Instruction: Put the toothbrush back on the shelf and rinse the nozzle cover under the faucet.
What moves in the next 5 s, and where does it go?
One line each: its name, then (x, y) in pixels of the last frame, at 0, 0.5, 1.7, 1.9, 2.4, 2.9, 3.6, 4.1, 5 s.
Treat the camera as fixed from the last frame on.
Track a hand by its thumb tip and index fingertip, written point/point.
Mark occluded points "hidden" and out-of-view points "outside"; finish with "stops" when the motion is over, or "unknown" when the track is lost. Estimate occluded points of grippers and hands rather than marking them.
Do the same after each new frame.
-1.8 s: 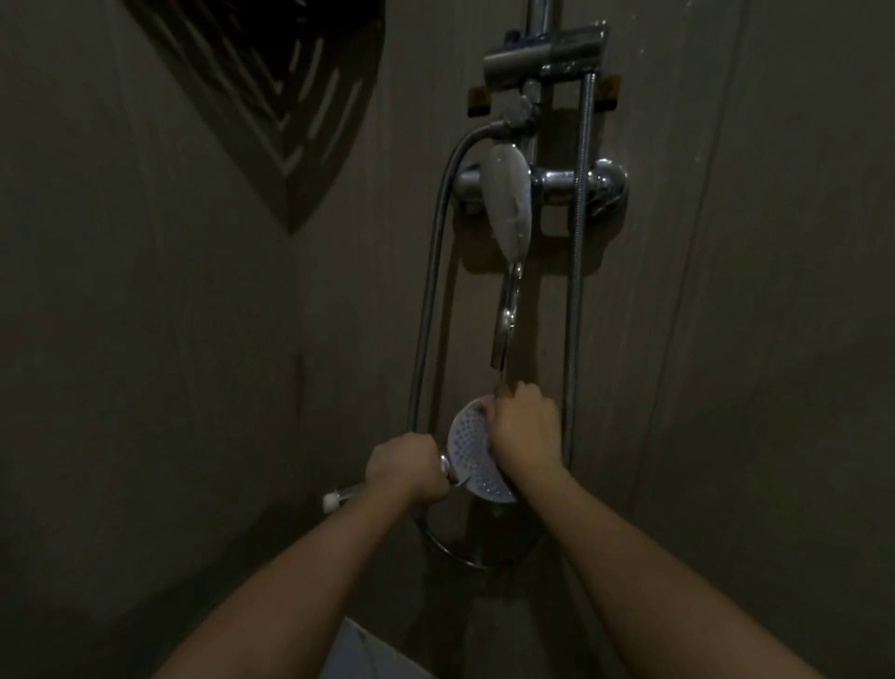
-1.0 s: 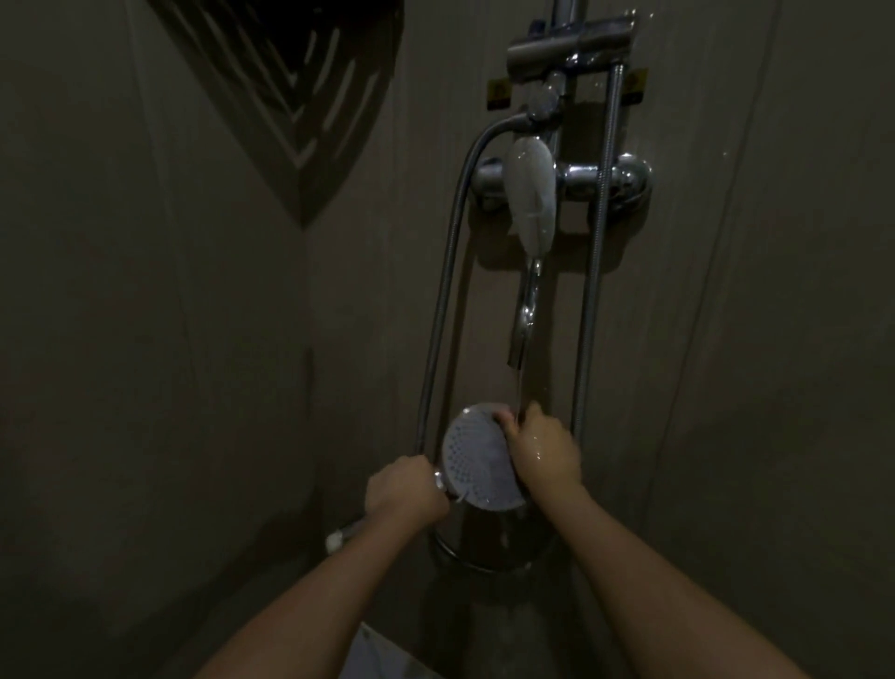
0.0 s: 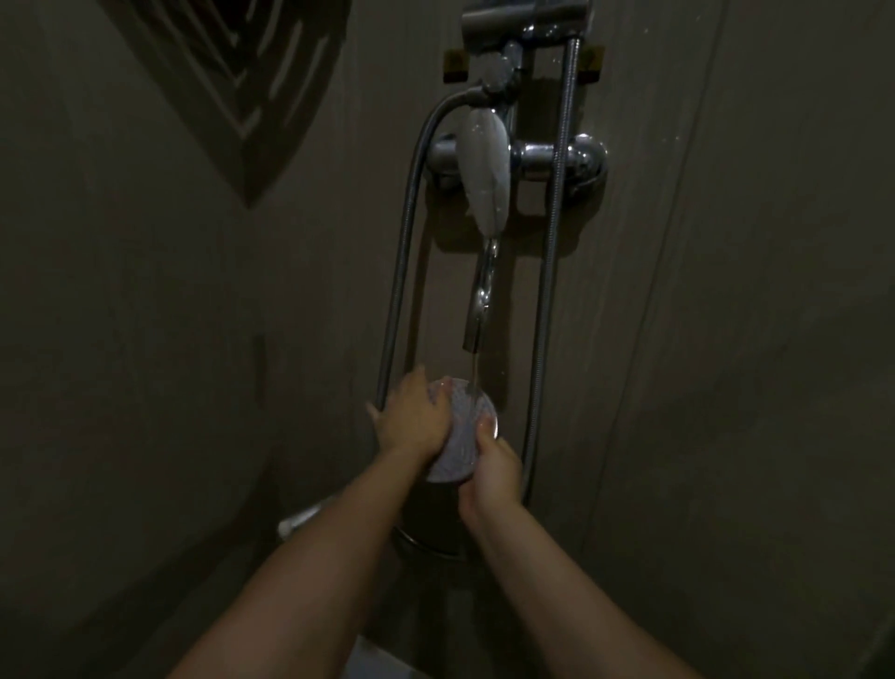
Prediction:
chrome handheld shower head: (461, 431) (456, 414) (395, 365) (354, 368) (379, 383) (381, 402) (447, 435) (478, 432) (388, 422)
left hand: (443, 378)/(426, 369) (467, 416)/(418, 382) (458, 412)/(457, 413) (432, 399)/(434, 391) (459, 404)/(455, 410) (465, 414)/(464, 413) (453, 397)/(435, 398) (472, 406)/(458, 399) (330, 386)/(340, 397)
right hand: (478, 418)/(461, 414) (489, 408)/(471, 404) (436, 453)/(441, 443) (462, 486)/(478, 477) (460, 475)/(463, 462) (462, 463)/(467, 461) (512, 457)/(518, 452) (515, 450)/(516, 443) (454, 481)/(477, 466)

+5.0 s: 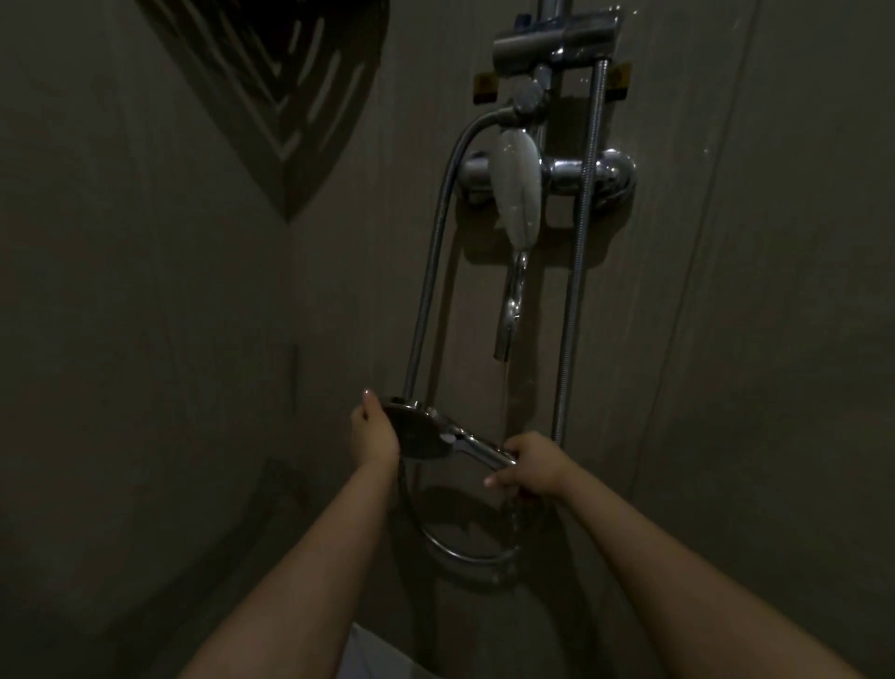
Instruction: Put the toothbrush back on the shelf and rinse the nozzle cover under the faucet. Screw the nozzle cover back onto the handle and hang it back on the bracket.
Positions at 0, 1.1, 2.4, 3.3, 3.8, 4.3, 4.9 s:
chrome handheld shower head: (420, 428) (401, 381) (416, 364) (395, 361) (363, 127) outside outside
flexible metal shower hose: (475, 560) (475, 560) (475, 560) (475, 560) (475, 560) (475, 560) (552, 478)
left hand: (365, 393)/(373, 404) (473, 402)/(472, 397) (368, 417)/(347, 387) (399, 432)/(402, 412) (372, 218)/(369, 230) outside outside
right hand: (484, 487)/(507, 473) (518, 235)/(517, 260) (441, 373)/(431, 345) (423, 353)/(408, 321) (402, 59)/(388, 25) (569, 22)/(579, 6) (603, 116)/(622, 66)

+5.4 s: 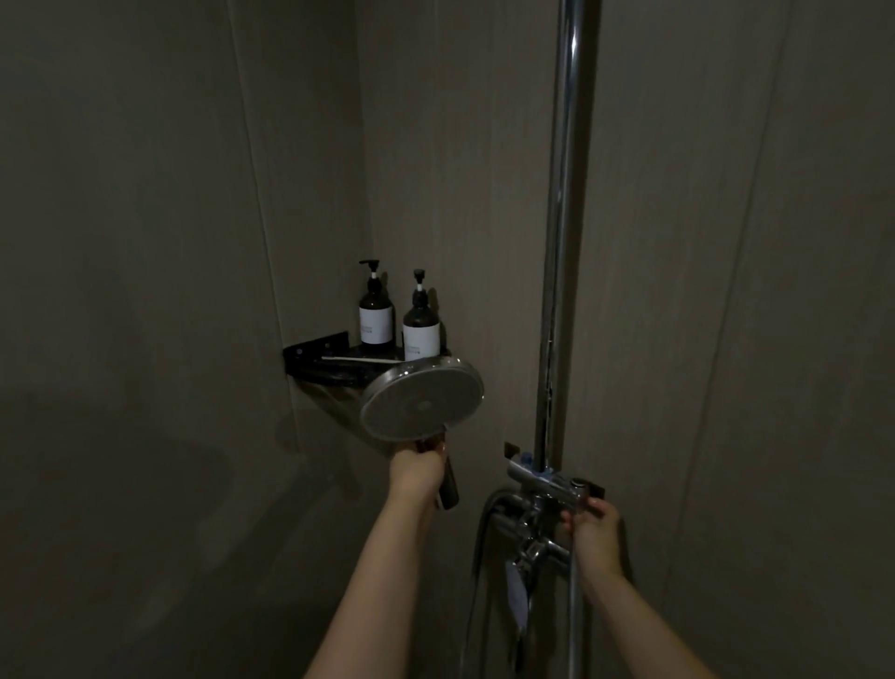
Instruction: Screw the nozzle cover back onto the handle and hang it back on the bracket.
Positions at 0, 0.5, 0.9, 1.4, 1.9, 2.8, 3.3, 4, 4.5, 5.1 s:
chrome handheld shower head: (424, 402) (437, 399) (422, 400) (321, 378) (268, 397) (261, 449) (256, 441) (278, 450) (287, 452) (287, 462)
flexible metal shower hose: (575, 644) (583, 646) (599, 629) (567, 610) (547, 602) (562, 640) (559, 628) (555, 630) (559, 629) (563, 624)
left hand: (441, 446)/(431, 438) (459, 449)/(459, 439) (446, 450)/(445, 441) (398, 404)/(406, 397) (370, 396)/(364, 384) (357, 435)/(355, 433) (356, 436)/(350, 433) (373, 432)/(370, 427) (378, 443)/(376, 439) (381, 443)/(377, 443)
right hand: (575, 522)/(583, 503) (563, 475)/(571, 469) (606, 438)/(605, 454) (479, 460)/(472, 440) (466, 444)/(452, 431) (459, 439)/(453, 464) (446, 447)/(453, 490) (455, 463)/(461, 477) (455, 463)/(458, 485) (465, 486)/(466, 471)

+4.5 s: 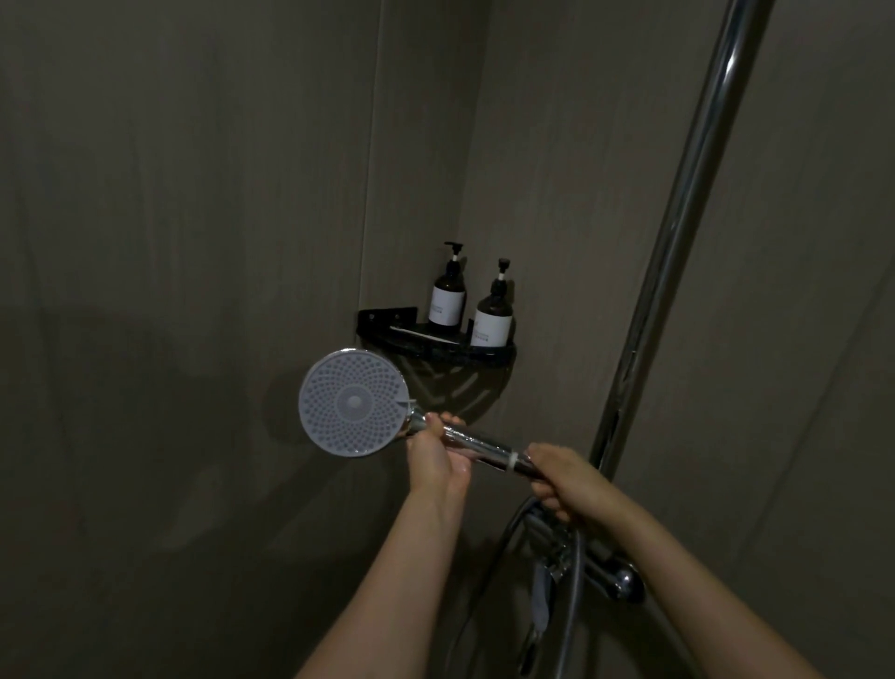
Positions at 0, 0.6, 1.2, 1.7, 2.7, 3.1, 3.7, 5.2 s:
chrome handheld shower head: (357, 403) (356, 412) (359, 415) (356, 413) (382, 400) (376, 397) (373, 401) (373, 435)
flexible metal shower hose: (566, 650) (572, 643) (577, 643) (575, 640) (598, 642) (567, 635) (568, 641) (557, 669)
left hand: (441, 415)/(440, 410) (443, 415)/(442, 414) (446, 420)/(443, 418) (443, 418)/(439, 416) (465, 421)/(460, 416) (462, 417)/(456, 412) (458, 412)/(457, 407) (464, 434)/(462, 441)
right hand: (517, 449)/(515, 472) (522, 475)/(527, 460) (532, 439)/(526, 459) (512, 481)/(518, 454) (518, 488)/(534, 497) (517, 466)/(521, 461) (529, 468)/(524, 455) (520, 495)/(524, 490)

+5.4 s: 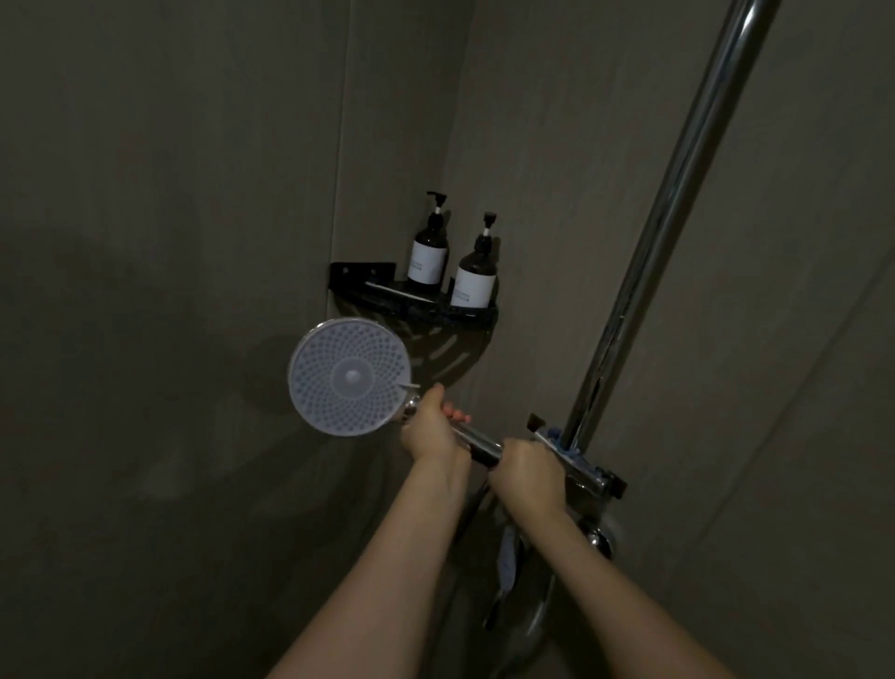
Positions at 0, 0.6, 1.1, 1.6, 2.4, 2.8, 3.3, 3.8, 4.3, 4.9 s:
chrome handheld shower head: (352, 378) (368, 375) (383, 369) (412, 362) (446, 375) (454, 375) (458, 373) (452, 377) (473, 384) (503, 399)
flexible metal shower hose: (526, 644) (494, 662) outside (493, 609) (431, 651) (441, 647) (441, 644) (436, 644) (452, 650) (424, 665)
left hand: (448, 391)/(444, 398) (454, 399)/(449, 412) (469, 402)/(458, 414) (474, 407)/(464, 420) (460, 452)/(460, 436) (465, 447)/(469, 434) (469, 443)/(475, 431) (463, 445)/(469, 436) (479, 454)/(478, 440) (482, 460)/(477, 449)
right hand: (499, 450)/(498, 453) (490, 478)/(490, 486) (489, 483)/(488, 489) (473, 524)/(489, 514) (527, 484)/(527, 491) (530, 485)/(526, 484) (543, 483)/(519, 483) (510, 475)/(519, 480) (542, 502)/(534, 498) (500, 567)/(493, 573)

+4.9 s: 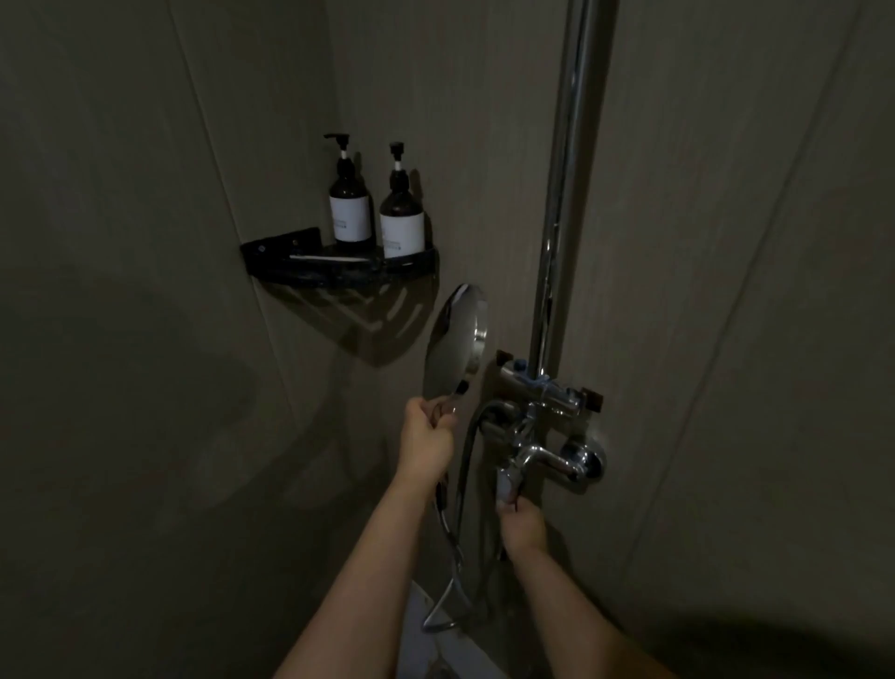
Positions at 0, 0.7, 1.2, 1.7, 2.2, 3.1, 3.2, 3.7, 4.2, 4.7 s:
chrome handheld shower head: (456, 344) (448, 362) (445, 371) (438, 379) (440, 383) (416, 390) (420, 391) (427, 385) (408, 363) (422, 361)
flexible metal shower hose: (429, 624) (439, 645) (423, 652) (425, 655) (432, 652) (425, 665) (424, 667) (417, 673) (425, 676) (427, 661)
left hand: (448, 412)/(441, 403) (436, 433)/(429, 424) (431, 443)/(422, 441) (427, 448)/(417, 438) (430, 450)/(421, 439) (411, 461)/(400, 448) (411, 461)/(399, 448) (420, 453)/(412, 442) (408, 430)/(397, 425) (419, 432)/(409, 423)
right hand: (498, 505)/(493, 511) (497, 508)/(497, 521) (501, 504)/(502, 511) (504, 504)/(504, 510) (497, 506)/(496, 518) (531, 414)/(528, 405) (529, 394)/(519, 385) (535, 378)/(513, 367) (539, 451)/(541, 447) (498, 507)/(494, 503)

